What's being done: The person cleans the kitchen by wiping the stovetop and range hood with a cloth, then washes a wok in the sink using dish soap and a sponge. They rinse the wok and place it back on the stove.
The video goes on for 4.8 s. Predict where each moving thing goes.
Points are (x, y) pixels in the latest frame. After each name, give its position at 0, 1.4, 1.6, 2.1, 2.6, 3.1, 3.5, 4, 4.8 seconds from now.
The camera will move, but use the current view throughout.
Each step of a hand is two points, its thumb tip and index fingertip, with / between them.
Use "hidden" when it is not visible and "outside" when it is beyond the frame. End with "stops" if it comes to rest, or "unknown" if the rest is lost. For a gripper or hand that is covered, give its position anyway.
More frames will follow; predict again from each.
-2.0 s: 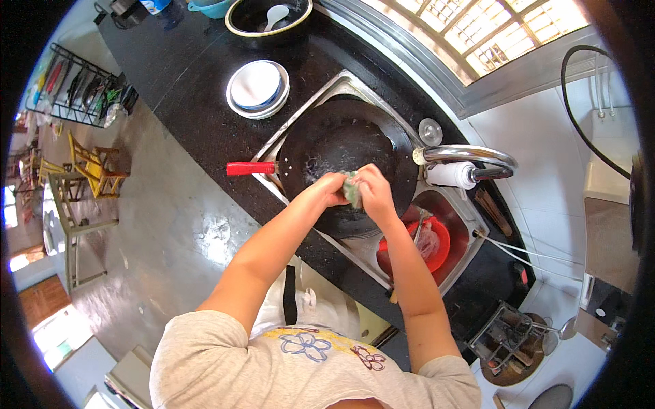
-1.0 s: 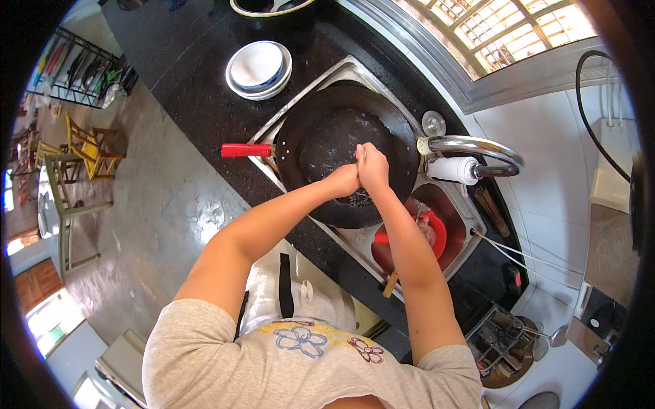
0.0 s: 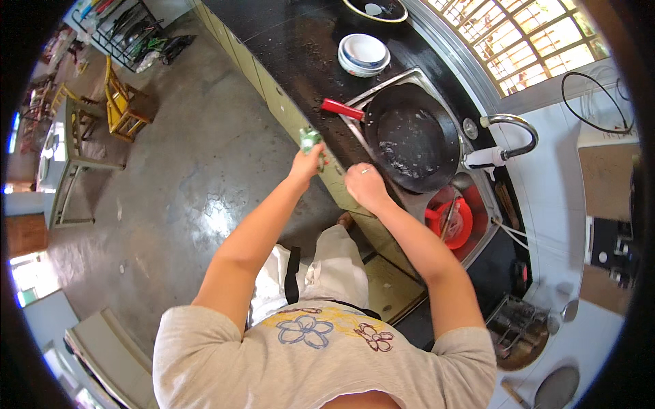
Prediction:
green and white dishcloth: (311, 144) (209, 179) (231, 199) (317, 175) (332, 156) (325, 162) (245, 200) (253, 168) (402, 140)
yellow-green cabinet door with gold edge: (340, 189) (270, 155) (272, 148) (272, 148) (272, 148) (272, 148) (272, 148) (290, 166) hidden
left hand: (321, 146)/(322, 150) (218, 180)/(216, 174) (247, 203)/(236, 197) (316, 170)/(313, 173) (328, 156)/(331, 154) (320, 161)/(326, 159) (247, 201)/(246, 195) (255, 164)/(257, 160) (396, 148)/(402, 131)
right hand: (352, 180)/(354, 178) (231, 174)/(229, 161) (273, 182)/(276, 172) (335, 147)/(340, 146) (337, 145)/(339, 145) (339, 144)/(341, 144) (254, 152)/(255, 142) (278, 170)/(280, 162) (403, 155)/(410, 142)

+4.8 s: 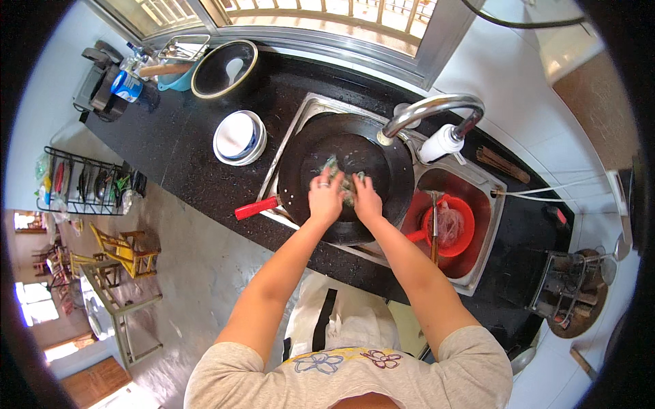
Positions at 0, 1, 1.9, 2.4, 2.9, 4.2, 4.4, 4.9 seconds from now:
green and white dishcloth: (341, 181) (348, 186) (345, 178) (346, 180) (354, 177) (349, 172) (346, 180) (349, 183)
left hand: (339, 194)/(335, 175) (344, 171)/(352, 173) (339, 173)/(343, 176) (341, 165)/(351, 170) (329, 168)/(336, 180) (333, 177)/(329, 179) (331, 195)/(331, 191) (340, 181)/(327, 177)
right hand: (352, 194)/(352, 177) (345, 158)/(349, 165) (344, 174)/(348, 170) (341, 157)/(347, 166) (364, 158)/(369, 158) (370, 166)/(371, 160) (363, 175)/(363, 172) (358, 189)/(358, 180)

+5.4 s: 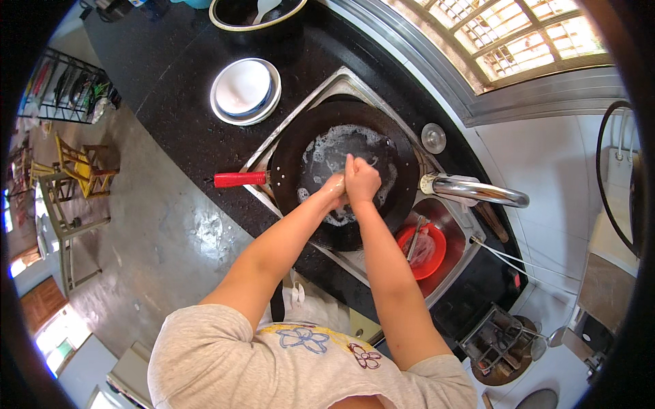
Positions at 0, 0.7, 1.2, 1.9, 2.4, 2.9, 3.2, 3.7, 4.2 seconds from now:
green and white dishcloth: (345, 185) (341, 174) (345, 184) (340, 175) (332, 178) (332, 164) (337, 168) (338, 186) (339, 169)
left hand: (353, 165)/(360, 176) (336, 159)/(333, 154) (350, 162)/(357, 173) (334, 162)/(336, 157) (333, 161)/(343, 167) (325, 175)/(330, 156) (330, 163)/(328, 161) (342, 164)/(348, 176) (328, 173)/(325, 156)
right hand: (349, 157)/(354, 172) (351, 173)/(348, 167) (351, 155)/(354, 164) (350, 177)/(347, 171) (332, 160)/(336, 168) (341, 186)/(342, 175) (349, 182)/(343, 175) (338, 164)/(344, 171) (356, 185)/(359, 177)

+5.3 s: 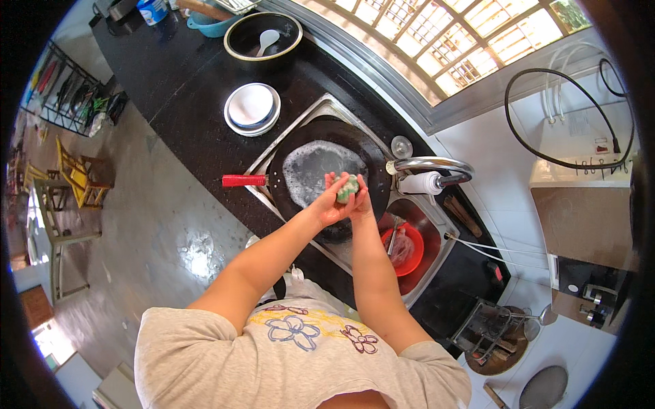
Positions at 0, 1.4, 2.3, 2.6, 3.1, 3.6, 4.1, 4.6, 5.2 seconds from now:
green and white dishcloth: (348, 189) (392, 183) hidden hidden hidden (381, 176) (396, 224) (404, 217) (356, 200)
black wok with red handle: (329, 179) (330, 180) (325, 209) (324, 216) (324, 211) (323, 181) stops
left hand: (345, 176)/(350, 179) (264, 181)/(265, 166) (232, 194)/(244, 188) (229, 195)/(239, 190) (230, 195)/(239, 190) (247, 190)/(240, 178) (253, 189)/(245, 176) stops
right hand: (355, 173)/(341, 170) (393, 167)/(396, 168) (388, 202)/(388, 203) (389, 209)/(389, 205) (392, 199)/(392, 198) (379, 169)/(384, 167) (418, 200)/(408, 207) (422, 201)/(416, 205) (367, 192)/(371, 186)

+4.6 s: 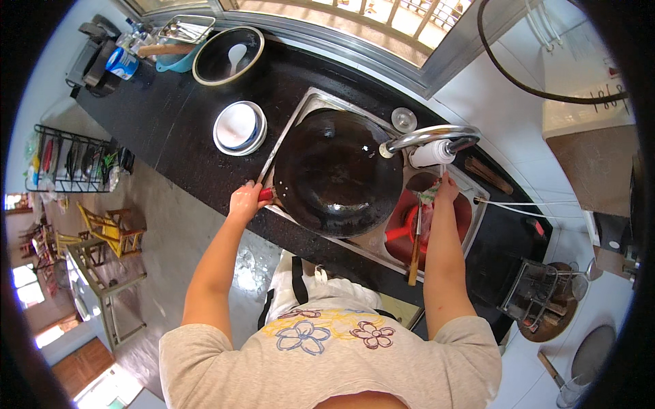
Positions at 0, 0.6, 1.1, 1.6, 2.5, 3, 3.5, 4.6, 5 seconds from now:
green and white dishcloth: (431, 190) (375, 185) (353, 170) (328, 185) (372, 186) (300, 158) (377, 168) (336, 181) (330, 182)
left hand: (270, 201)/(259, 192) (270, 203)/(259, 194) (272, 201)/(263, 192) (270, 202)/(260, 193) (273, 204)/(265, 195) (272, 205)/(264, 195) (270, 202)/(260, 192) (322, 186)/(328, 176) (322, 170)/(332, 167)
right hand: (445, 170)/(441, 175) (384, 174)/(388, 167) (361, 168)/(364, 165) (322, 191)/(330, 183) (369, 190)/(372, 184) (307, 165)/(309, 154) (369, 173)/(369, 166) (352, 181)/(348, 167) (328, 179)/(328, 175)

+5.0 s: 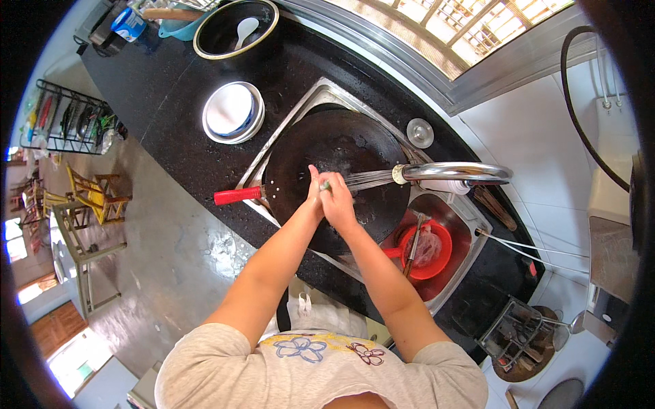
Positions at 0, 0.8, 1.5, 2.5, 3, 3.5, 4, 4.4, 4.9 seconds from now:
green and white dishcloth: (325, 187) (338, 177) (335, 197) (332, 198) (354, 188) (361, 197) (354, 191) (352, 175) (344, 188)
left hand: (318, 171)/(331, 169) (325, 184)/(320, 164) (337, 172)/(347, 186) (335, 176)/(341, 186) (353, 179)/(359, 188) (365, 190)/(374, 200) (366, 205)/(360, 212) (360, 195)/(358, 194) (346, 203)/(345, 205)
right hand: (323, 186)/(325, 182) (353, 182)/(354, 177) (327, 188)/(337, 199) (337, 210)/(332, 198) (428, 190)/(424, 184) (412, 192)/(390, 181) (339, 173)/(338, 181) (337, 155)/(345, 164) (363, 168)/(349, 171)

